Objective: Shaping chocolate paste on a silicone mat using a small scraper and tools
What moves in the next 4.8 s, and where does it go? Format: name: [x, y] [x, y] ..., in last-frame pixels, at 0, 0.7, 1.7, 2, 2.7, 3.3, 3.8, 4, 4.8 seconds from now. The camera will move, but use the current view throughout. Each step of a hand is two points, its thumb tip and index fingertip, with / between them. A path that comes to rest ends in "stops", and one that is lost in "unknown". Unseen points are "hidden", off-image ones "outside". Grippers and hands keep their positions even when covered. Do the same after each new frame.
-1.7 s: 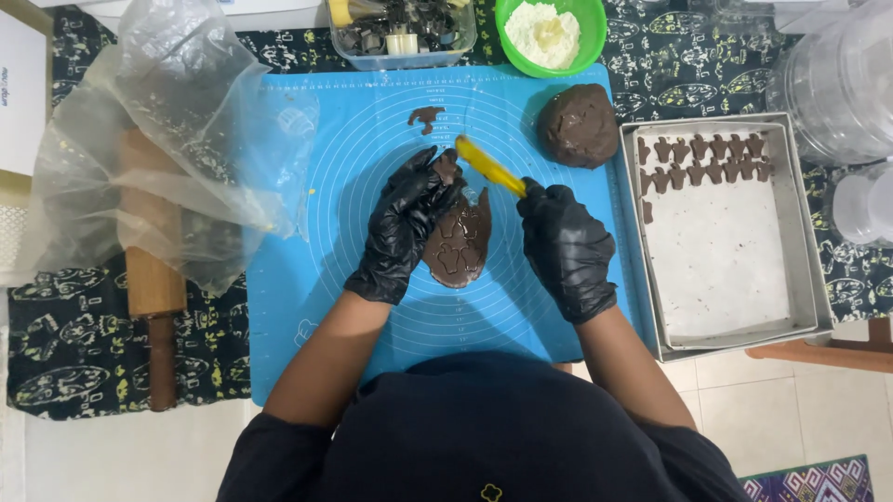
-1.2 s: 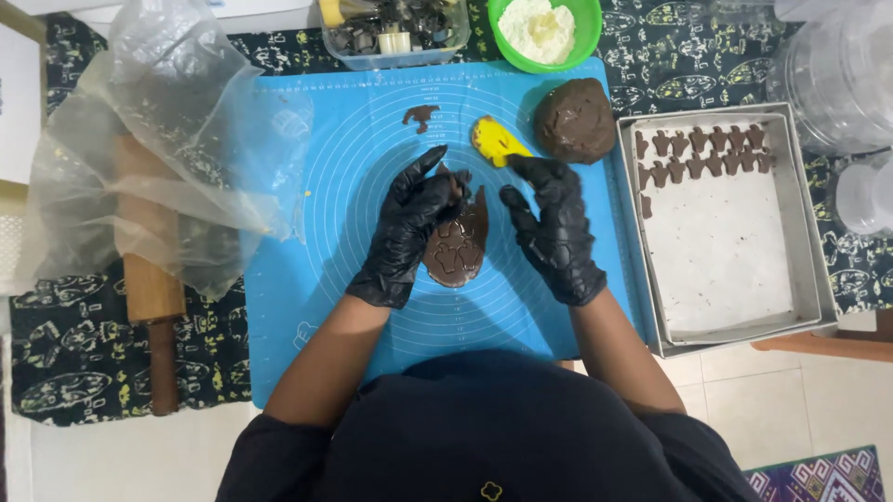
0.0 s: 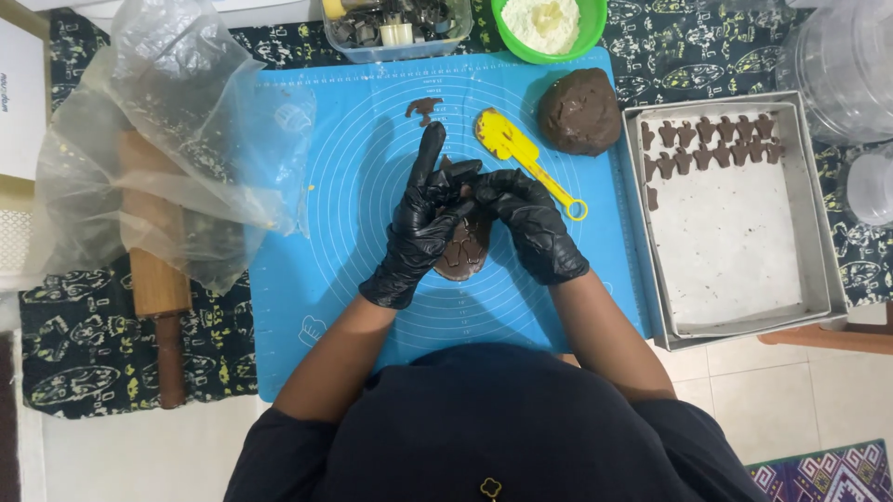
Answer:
small chocolate dough cutout: [465, 190] [451, 174] [481, 195] [490, 182] [458, 183] hidden hidden hidden hidden
left hand: [475, 198]/[443, 131] [427, 190]/[424, 151] [487, 195]/[452, 138] [454, 192]/[437, 134] [397, 167]/[449, 151] [364, 156]/[444, 130] [367, 148]/[430, 130] stops
right hand: [477, 191]/[481, 166] [511, 188]/[505, 158] [471, 207]/[477, 171] [493, 189]/[497, 145] [460, 200]/[467, 165] [592, 209]/[599, 177] [706, 182]/[695, 165] [682, 173]/[685, 163] [674, 190]/[676, 187]

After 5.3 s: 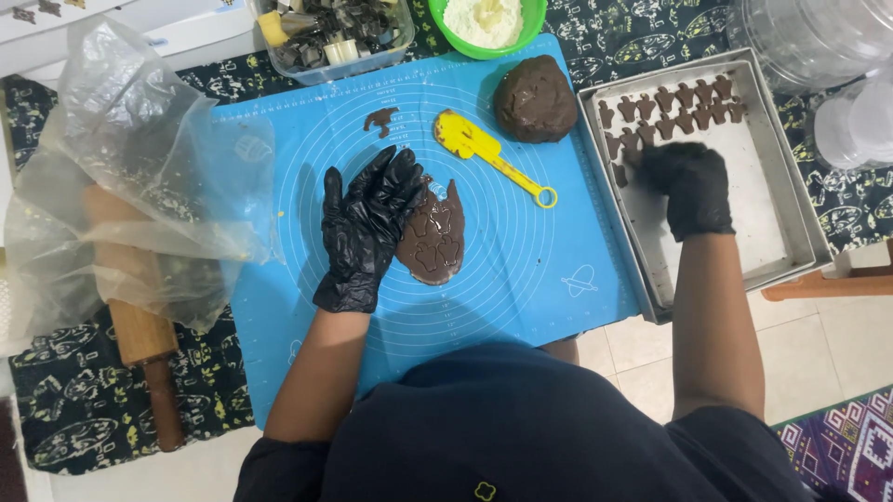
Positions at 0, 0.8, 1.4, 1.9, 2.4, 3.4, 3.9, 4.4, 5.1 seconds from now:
yellow plastic scraper: [490, 155] [490, 155] [490, 155] [490, 155] [490, 155] [489, 149] [471, 146] [446, 147] [450, 157]
left hand: [333, 173]/[389, 152] [328, 173]/[384, 151] [328, 172]/[383, 149] [324, 172]/[382, 150] [321, 172]/[379, 150] [334, 173]/[335, 137] [332, 168]/[348, 137] [330, 165]/[348, 128] [335, 162]/[352, 127]
right hand: [642, 167]/[638, 156] [667, 162]/[651, 157] [652, 155]/[651, 155] [630, 175]/[651, 167] [627, 156]/[655, 159] [505, 173]/[514, 151] [487, 170]/[493, 149] [467, 165]/[472, 153] [470, 162]/[487, 157]

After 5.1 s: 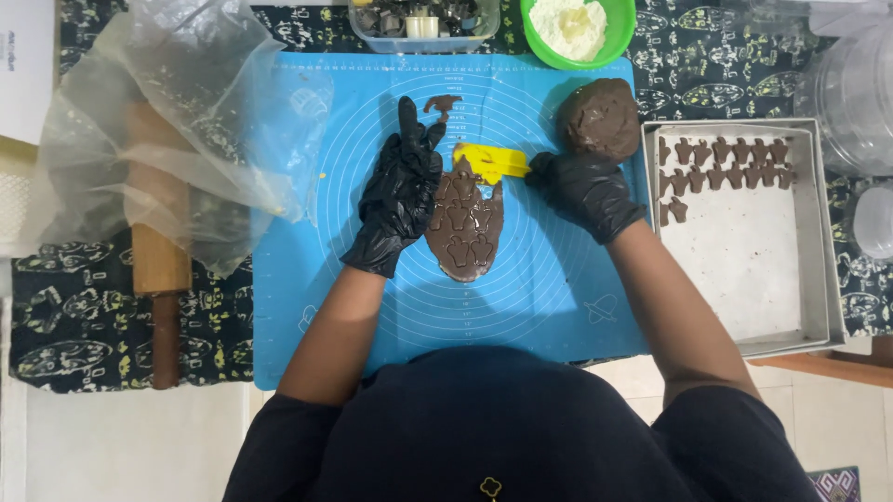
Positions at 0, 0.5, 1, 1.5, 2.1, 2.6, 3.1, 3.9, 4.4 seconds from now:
yellow plastic scraper: [511, 163] [517, 163] [517, 169] [521, 163] [504, 165] [489, 173] [490, 168] [512, 160] [512, 160]
small chocolate dough cutout: [462, 180] [462, 180] [466, 177] [469, 165] [452, 140] [434, 150] [435, 146] [444, 162] [478, 175]
left hand: [401, 143]/[426, 111] [389, 141]/[411, 108] [425, 154]/[423, 117] [392, 140]/[414, 115] [428, 155]/[407, 112] [415, 153]/[388, 112] [415, 158]/[382, 121] [432, 177]/[406, 113] [460, 180]/[435, 124]
right hand: [529, 173]/[546, 171] [537, 171]/[549, 179] [544, 186]/[542, 169] [555, 167]/[542, 157] [531, 188]/[521, 169] [503, 184]/[516, 177] [503, 188]/[515, 175] [506, 200]/[489, 174] [515, 191]/[501, 164]

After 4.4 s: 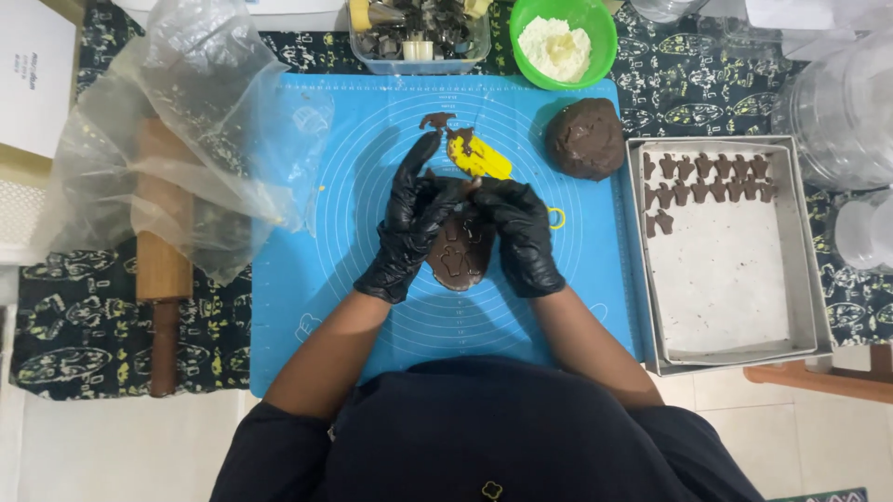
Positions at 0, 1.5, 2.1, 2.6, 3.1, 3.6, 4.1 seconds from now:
small chocolate dough cutout: [470, 185] [685, 218] stops
left hand: [452, 190]/[428, 137] [382, 172]/[409, 134] [378, 166]/[415, 138] [392, 179]/[420, 142] [385, 167]/[418, 139] [464, 196]/[452, 158] [532, 247]/[527, 206]
right hand: [506, 201]/[493, 176] [699, 219]/[695, 209] [683, 216]/[690, 206] [691, 216]/[692, 215] [720, 231]/[709, 205] [769, 209]/[702, 146] [568, 192]/[550, 136]

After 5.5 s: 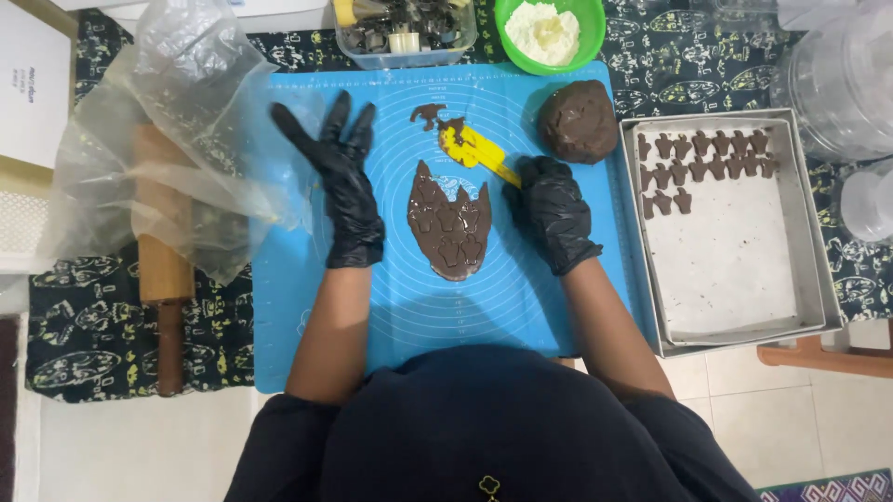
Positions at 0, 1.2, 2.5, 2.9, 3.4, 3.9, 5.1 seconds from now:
yellow plastic scraper: [494, 162] [482, 133] [476, 136] [469, 141] [471, 141] [488, 142] [463, 144]
left hand: [310, 129]/[279, 111] [420, 155]/[404, 105] [444, 160]/[425, 111] [435, 157]/[411, 104] [445, 165]/[423, 114] [439, 165]/[426, 115] [352, 142]/[364, 108]
right hand: [507, 168]/[514, 170] [505, 154]/[506, 137] [496, 153]/[498, 141] [485, 190]/[493, 160] [492, 187]/[498, 160] [506, 175]/[507, 157] [487, 169]/[484, 151]

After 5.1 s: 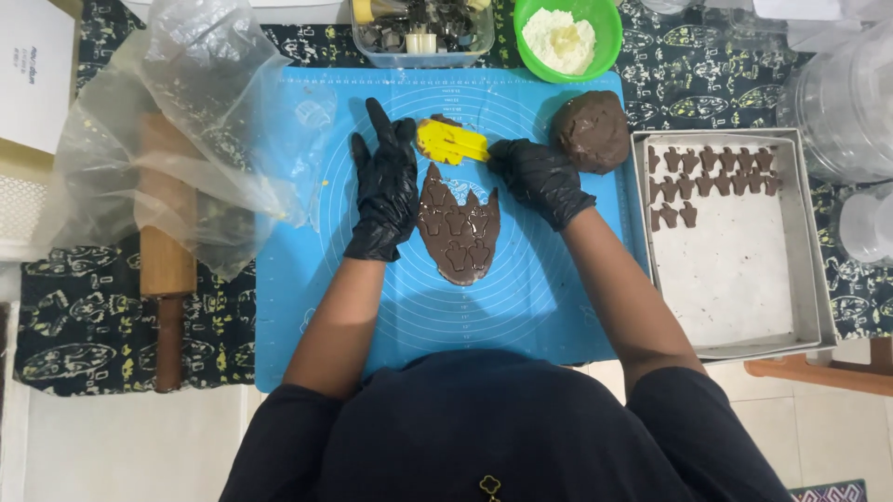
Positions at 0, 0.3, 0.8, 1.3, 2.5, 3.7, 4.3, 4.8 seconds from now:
yellow plastic scraper: [476, 146] [470, 155] [475, 161] [475, 166] [477, 166] [479, 145] [480, 121] [479, 123]
small chocolate dough cutout: [434, 191] [434, 191] [434, 191] [434, 191] [438, 185] [433, 158] stops
left hand: [362, 138]/[376, 104] [347, 137]/[391, 107] [350, 139]/[398, 108] [356, 141]/[394, 109] [362, 132]/[391, 100] [428, 144]/[434, 124] [428, 147]/[425, 119] [420, 152]/[424, 123]
right hand: [498, 173]/[496, 154] [511, 160]/[519, 155] [491, 178]/[499, 160] [486, 164]/[505, 141] [492, 167]/[494, 162] [503, 162]/[497, 133] [456, 168]/[458, 144] [448, 174]/[452, 144]

